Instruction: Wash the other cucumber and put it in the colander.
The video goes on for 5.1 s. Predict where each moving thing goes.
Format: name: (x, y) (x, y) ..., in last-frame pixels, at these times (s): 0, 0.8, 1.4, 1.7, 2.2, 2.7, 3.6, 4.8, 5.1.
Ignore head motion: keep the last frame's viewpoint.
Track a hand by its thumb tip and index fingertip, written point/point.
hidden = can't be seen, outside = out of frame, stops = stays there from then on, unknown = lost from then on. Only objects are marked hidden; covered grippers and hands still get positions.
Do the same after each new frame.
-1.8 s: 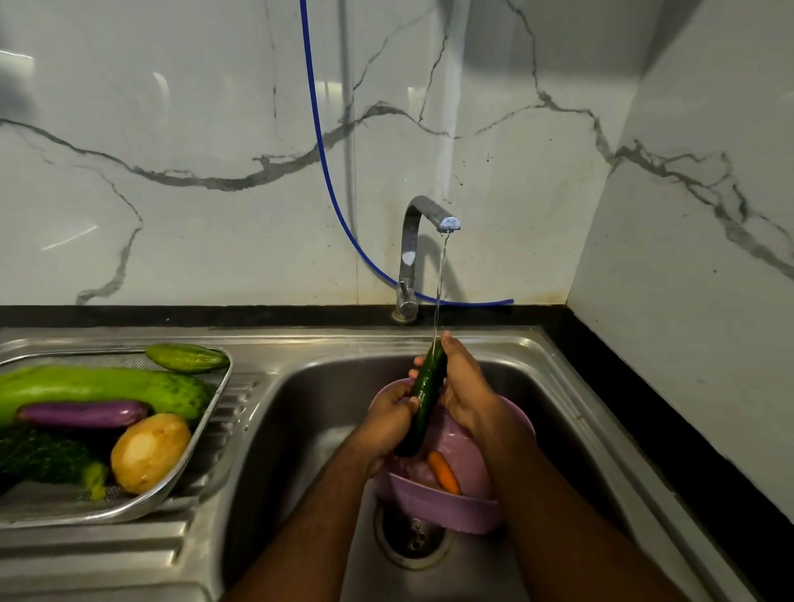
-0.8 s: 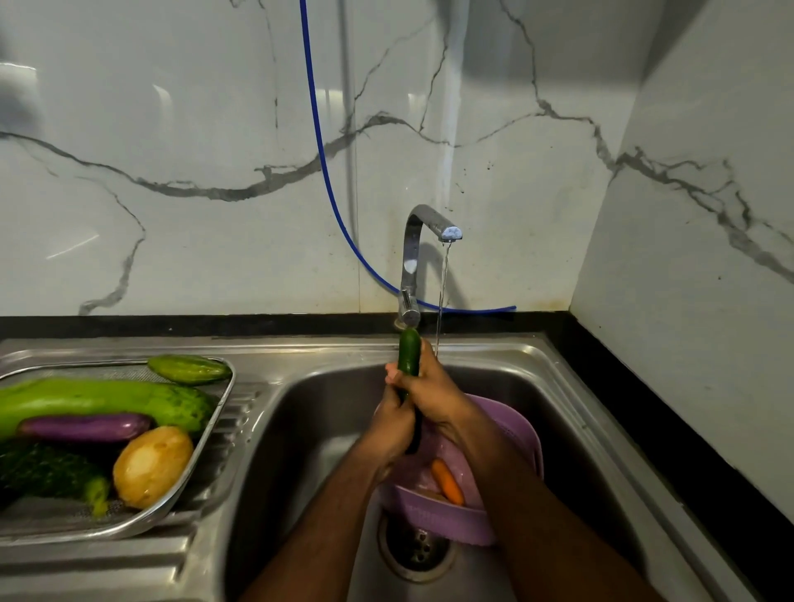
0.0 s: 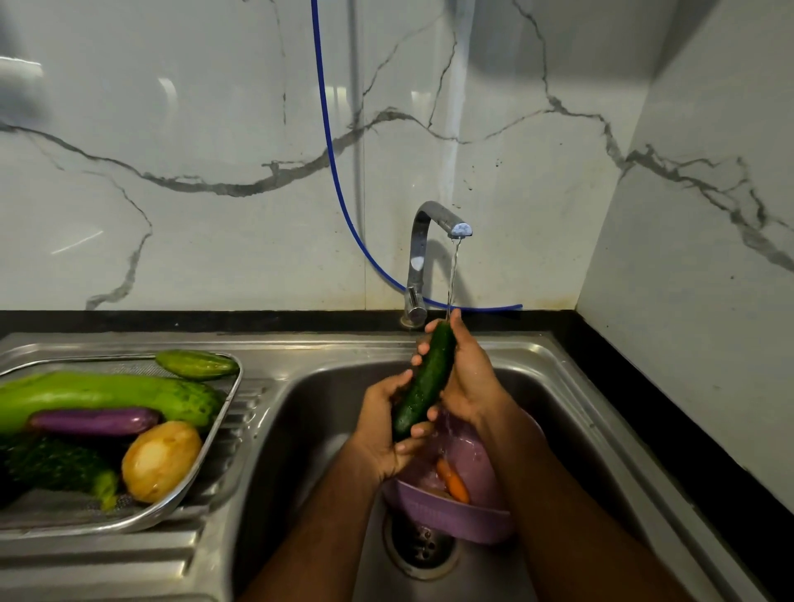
dark green cucumber: (426, 380) (444, 368) (433, 345) (441, 345) (421, 368) (433, 378) (422, 388) (435, 391) (425, 379)
left hand: (415, 372)/(442, 396) (440, 390)/(440, 396) (400, 356)/(440, 393) (444, 379)/(447, 409) (421, 394)/(393, 330) (451, 405)/(432, 388) (407, 364)/(432, 410) (426, 372)/(449, 394) (413, 367)/(441, 385)
right hand: (454, 312)/(425, 333) (458, 324)/(448, 322) (412, 356)/(409, 342) (437, 326)/(430, 332) (429, 393)/(429, 355) (419, 361)/(427, 334) (425, 323)/(417, 336) (447, 325)/(437, 333) (420, 356)/(427, 325)

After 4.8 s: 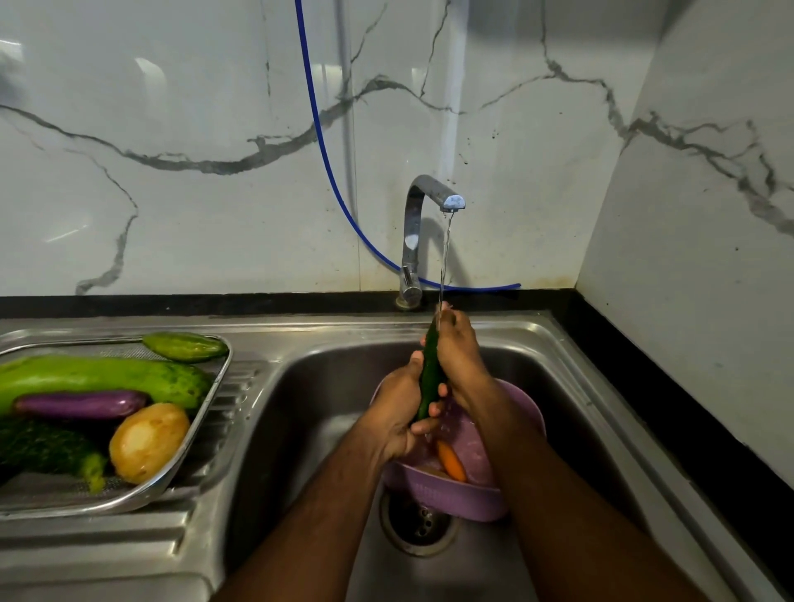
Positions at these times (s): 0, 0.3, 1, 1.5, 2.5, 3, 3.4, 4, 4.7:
dark green cucumber: (431, 371) (421, 359) (415, 366) (421, 365) (419, 362) (424, 356) (426, 368) (423, 360) (423, 356)
left hand: (420, 352)/(445, 373) (407, 347)/(436, 365) (388, 346)/(427, 384) (389, 342)/(430, 382) (394, 350)/(393, 329) (438, 368)/(439, 357) (439, 394)/(434, 381) (440, 404)/(417, 380) (443, 400)/(424, 375)
right hand: (442, 304)/(433, 313) (414, 336)/(422, 304) (399, 346)/(408, 316) (442, 301)/(411, 319) (412, 364)/(407, 353) (428, 326)/(406, 346) (419, 329)/(419, 335) (430, 319)/(424, 306) (444, 300)/(425, 316)

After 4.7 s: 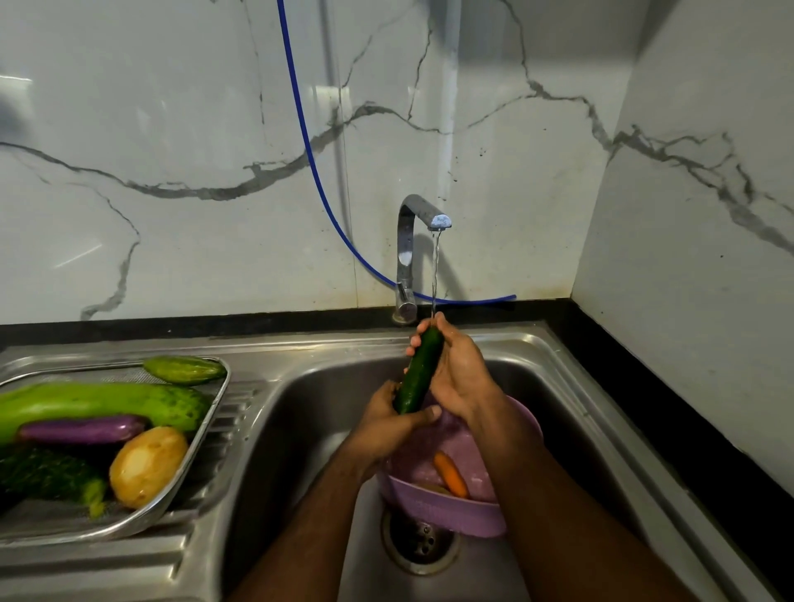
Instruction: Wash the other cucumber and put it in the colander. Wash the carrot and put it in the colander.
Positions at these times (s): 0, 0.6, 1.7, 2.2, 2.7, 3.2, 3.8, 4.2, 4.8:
dark green cucumber: (419, 371) (433, 377) (114, 379) (34, 445) (59, 458) stops
small orange carrot: (449, 474) (449, 474) (449, 474) (449, 474) (449, 474) (449, 474) (453, 481) (431, 427) (424, 399)
left hand: (439, 414)/(421, 390) (422, 400)/(403, 377) outside outside (126, 378)/(111, 390) (391, 377)/(389, 381) (399, 395)/(406, 398) (420, 408)/(413, 404) (424, 390)/(429, 402)
right hand: (437, 315)/(419, 332) (447, 382)/(443, 362) (103, 416)/(130, 370) (0, 466)/(54, 442) (203, 376)/(198, 385) (418, 383)/(408, 386) (429, 469)/(438, 447) (422, 393)/(409, 396) (425, 361)/(414, 359)

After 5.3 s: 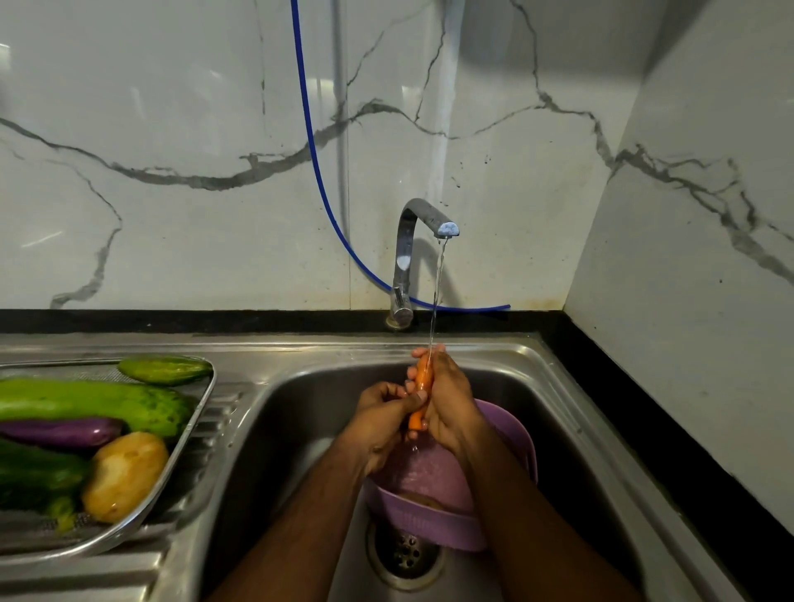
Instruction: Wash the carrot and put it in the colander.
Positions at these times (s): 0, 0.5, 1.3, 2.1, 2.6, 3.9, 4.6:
small orange carrot: (422, 390) (413, 374) (410, 378) (439, 396) (433, 400) (425, 373) (437, 373)
left hand: (423, 394)/(415, 399) (417, 391)/(416, 389) (395, 371)/(422, 394) (419, 373)/(435, 364) (431, 403)/(438, 400) (433, 416)/(437, 400) (414, 384)/(429, 384)
right hand: (436, 348)/(410, 355) (412, 361)/(412, 341) (424, 350)/(413, 349) (426, 375)/(413, 371) (428, 349)/(414, 380) (414, 395)/(409, 357) (439, 348)/(446, 366)

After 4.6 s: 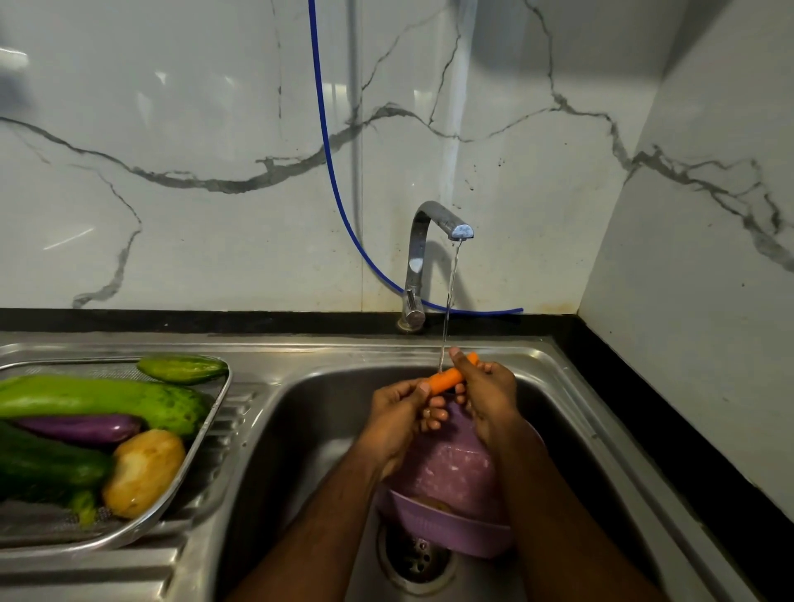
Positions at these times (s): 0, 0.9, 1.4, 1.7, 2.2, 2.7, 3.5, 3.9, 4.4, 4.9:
small orange carrot: (449, 376) (432, 376) (436, 389) (442, 379) (435, 401) (418, 393) (427, 376) (427, 379) (382, 388) (213, 389)
left hand: (426, 387)/(441, 387) (430, 388)/(440, 404) (420, 385)/(438, 404) (418, 384)/(440, 385) (428, 382)/(443, 379) (420, 386)/(430, 376) (419, 377)/(415, 364) (427, 395)/(434, 402) (373, 425)/(368, 417) (114, 391)/(98, 406)
right hand: (452, 351)/(458, 369) (436, 357)/(420, 365) (455, 343)/(437, 370) (463, 369)/(452, 371) (422, 356)/(417, 404) (420, 362)/(405, 382) (447, 361)/(437, 385) (419, 367)/(429, 374) (381, 401)/(376, 389) (210, 389)/(223, 385)

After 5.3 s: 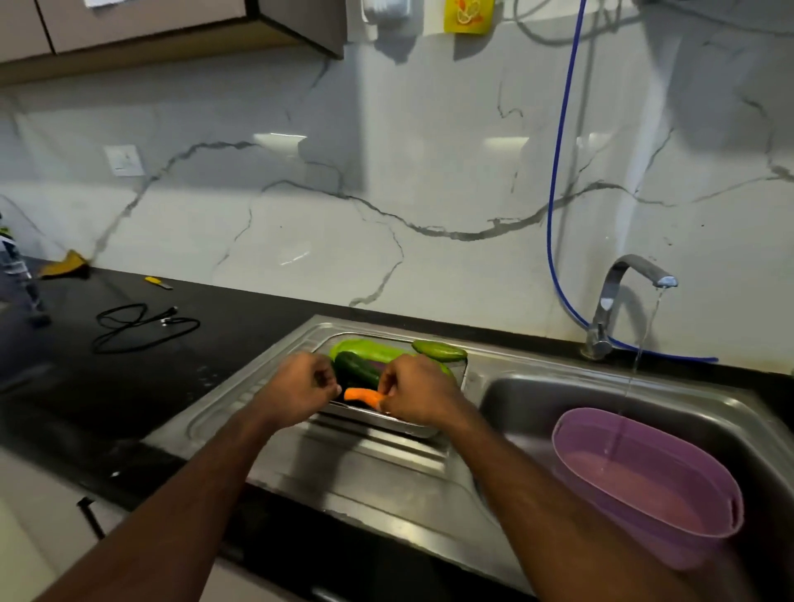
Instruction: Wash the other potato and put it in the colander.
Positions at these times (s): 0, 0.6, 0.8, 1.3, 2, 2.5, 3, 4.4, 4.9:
small orange carrot: (367, 398) (389, 414) stops
small yellow potato: hidden hidden hidden hidden (602, 468) (623, 408) (623, 407) (616, 401) (623, 401)
left hand: (335, 389)/(328, 394) (416, 361)/(413, 365) (505, 360)/(501, 364) (583, 422)/(580, 427) (565, 425)/(575, 424) (608, 410)/(616, 417) (617, 416)/(633, 412) (612, 409)/(623, 402) (614, 409)/(627, 421)
right hand: (349, 399)/(386, 399) (451, 374)/(449, 374) (537, 377)/(534, 381) (613, 485)/(623, 477) (589, 454)/(589, 480) (622, 403)/(600, 413) (610, 400)/(599, 411) (613, 402)/(596, 403) (636, 391)/(607, 404)

